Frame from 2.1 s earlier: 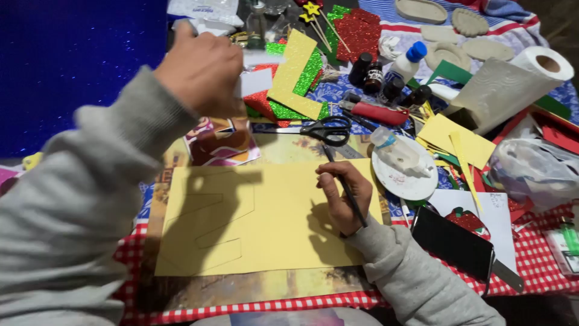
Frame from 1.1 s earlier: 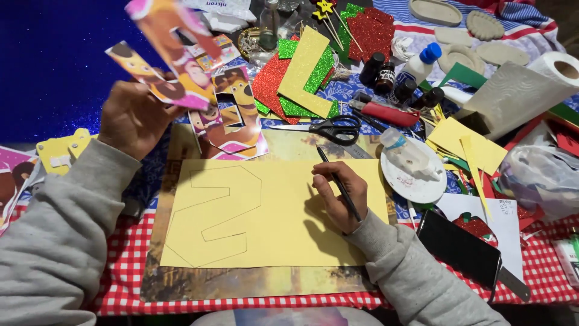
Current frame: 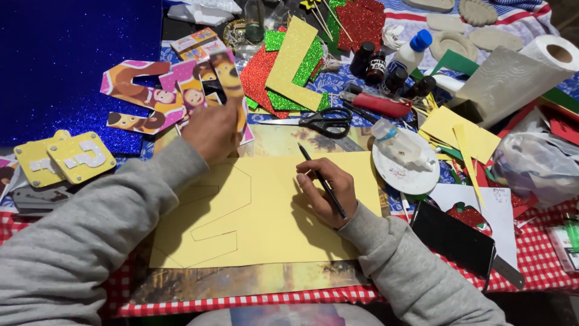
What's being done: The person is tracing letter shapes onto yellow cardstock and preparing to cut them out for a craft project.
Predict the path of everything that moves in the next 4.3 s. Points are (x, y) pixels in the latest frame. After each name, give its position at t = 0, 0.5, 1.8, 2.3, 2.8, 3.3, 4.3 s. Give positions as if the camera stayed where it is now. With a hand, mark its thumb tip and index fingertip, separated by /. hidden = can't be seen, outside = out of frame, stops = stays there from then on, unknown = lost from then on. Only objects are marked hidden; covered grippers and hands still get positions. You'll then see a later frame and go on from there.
black pencil: (323, 182) (353, 151) (313, 162) (323, 160) (305, 163) (306, 163) (311, 162)
cartoon-printed paper letter U with white back: (213, 92) (283, 225) (279, 258) (278, 253) (266, 242) (258, 236) (258, 237)
left hand: (234, 136)/(230, 116) (291, 264)/(303, 232) (254, 259)/(242, 230) (264, 203)/(261, 165) (264, 251)/(268, 226) (271, 254)/(267, 217) (272, 254)/(265, 211)
right hand: (301, 177)/(301, 168) (332, 146)/(334, 132) (302, 179)/(293, 156) (302, 173)/(298, 146) (290, 176)/(287, 157) (290, 173)/(289, 154) (296, 167)/(295, 155)

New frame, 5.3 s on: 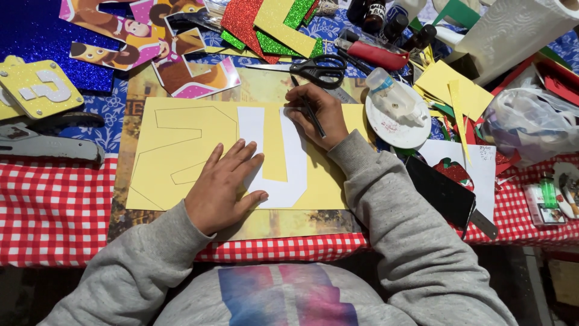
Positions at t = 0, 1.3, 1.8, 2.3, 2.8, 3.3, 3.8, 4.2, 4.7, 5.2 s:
black pencil: (308, 108) (322, 103) (322, 103) (323, 104) (324, 105) (324, 105) (318, 107) (371, 93) (318, 163) (314, 162)
right hand: (290, 111)/(292, 97) (305, 99)/(303, 89) (304, 98)/(303, 90) (304, 98)/(303, 89) (304, 98)/(303, 89) (304, 98)/(304, 89) (300, 101)/(300, 92) (357, 72)/(346, 64) (302, 176)/(298, 155) (303, 173)/(295, 153)

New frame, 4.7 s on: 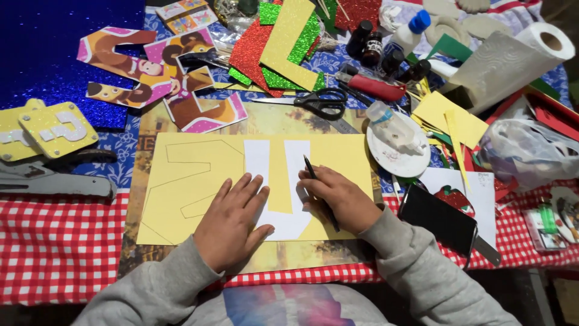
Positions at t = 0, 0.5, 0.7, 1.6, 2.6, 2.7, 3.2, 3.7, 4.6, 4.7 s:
black pencil: (321, 193) (317, 192) (318, 187) (275, 132) (276, 134) (277, 134) (276, 131) (287, 123) (282, 128) (281, 129)
left hand: (269, 228)/(264, 187) (268, 220)/(265, 191) (270, 206)/(267, 181) (269, 216)/(268, 186) (268, 218)/(270, 191) (268, 216)/(270, 186) (269, 214)/(270, 184) (272, 211)/(268, 186) (273, 202)/(269, 178) (273, 203)/(269, 178)
right hand: (306, 206)/(301, 186) (307, 203)/(298, 184) (309, 199)/(299, 181) (259, 145)/(258, 142) (260, 148)/(258, 145) (259, 146)/(257, 143) (258, 140)/(257, 137) (266, 131)/(262, 130) (263, 135)/(261, 133) (262, 136)/(260, 133)

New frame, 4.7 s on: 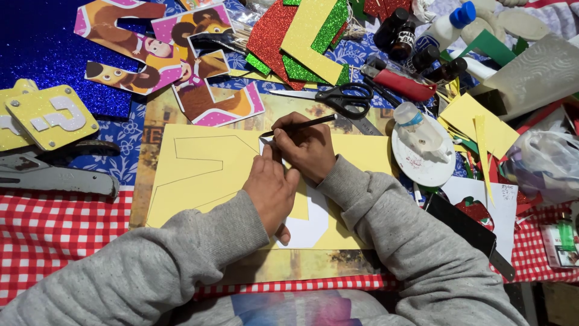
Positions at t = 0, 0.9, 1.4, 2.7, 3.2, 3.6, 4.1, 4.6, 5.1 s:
black pencil: (299, 126) (309, 125) (320, 123) (321, 138) (321, 157) (319, 188) (318, 219) (321, 199) (318, 199)
left hand: (284, 203)/(281, 176) (282, 205)/(279, 172) (283, 197)/(283, 154) (280, 238)/(277, 144) stops
right hand: (278, 132)/(275, 129) (289, 132)/(288, 131) (300, 129)/(299, 129) (301, 138)/(301, 134) (301, 161)/(301, 152) (300, 190)/(297, 185) (297, 222)/(296, 215) (301, 207)/(298, 198) (299, 209)/(297, 200)

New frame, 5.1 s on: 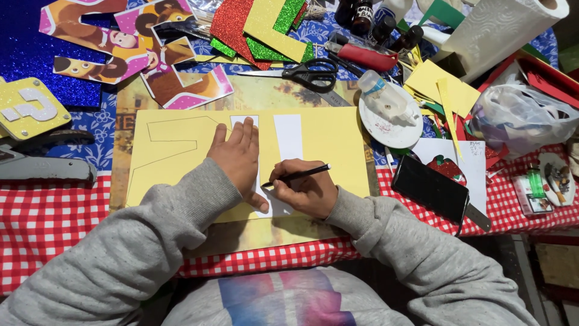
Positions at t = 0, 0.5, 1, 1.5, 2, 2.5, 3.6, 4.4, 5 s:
black pencil: (296, 176) (315, 179) (333, 168) (325, 156) (340, 136) (310, 120) (309, 127) (309, 136) (309, 140)
left hand: (262, 215)/(251, 126) (262, 215)/(251, 126) (261, 216)/(251, 125) (263, 212)/(252, 126) (260, 220)/(285, 146) (259, 218)/(285, 145) (260, 218)/(284, 145) (257, 219)/(272, 118) (253, 220)/(271, 121)
right hand: (278, 186)/(275, 178) (297, 188)/(296, 181) (308, 174)/(306, 170) (301, 166)/(299, 166) (318, 139)/(316, 138) (291, 122)/(288, 117) (291, 130)/(289, 128) (289, 135)/(288, 131) (290, 141)/(290, 137)

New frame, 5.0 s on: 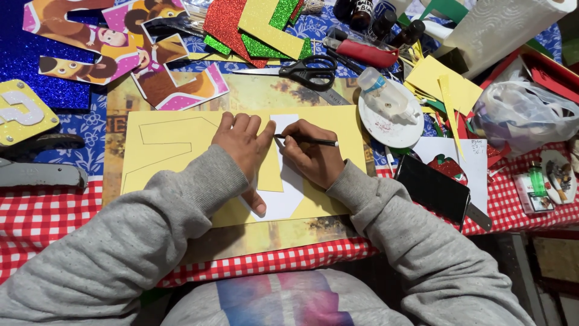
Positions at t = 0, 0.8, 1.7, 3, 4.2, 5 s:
black pencil: (306, 139) (315, 171) (350, 130) (318, 105) (347, 107) (309, 156)
left hand: (249, 222)/(267, 120) (249, 221)/(266, 118) (249, 221)/(267, 119) (252, 220)/(268, 119) (255, 219)/(268, 118) (279, 203)/(291, 122)
right hand: (287, 140)/(287, 136) (295, 173)/(294, 170) (320, 128)/(316, 128) (300, 108)/(298, 109) (324, 104)/(322, 107) (297, 165)/(296, 149)

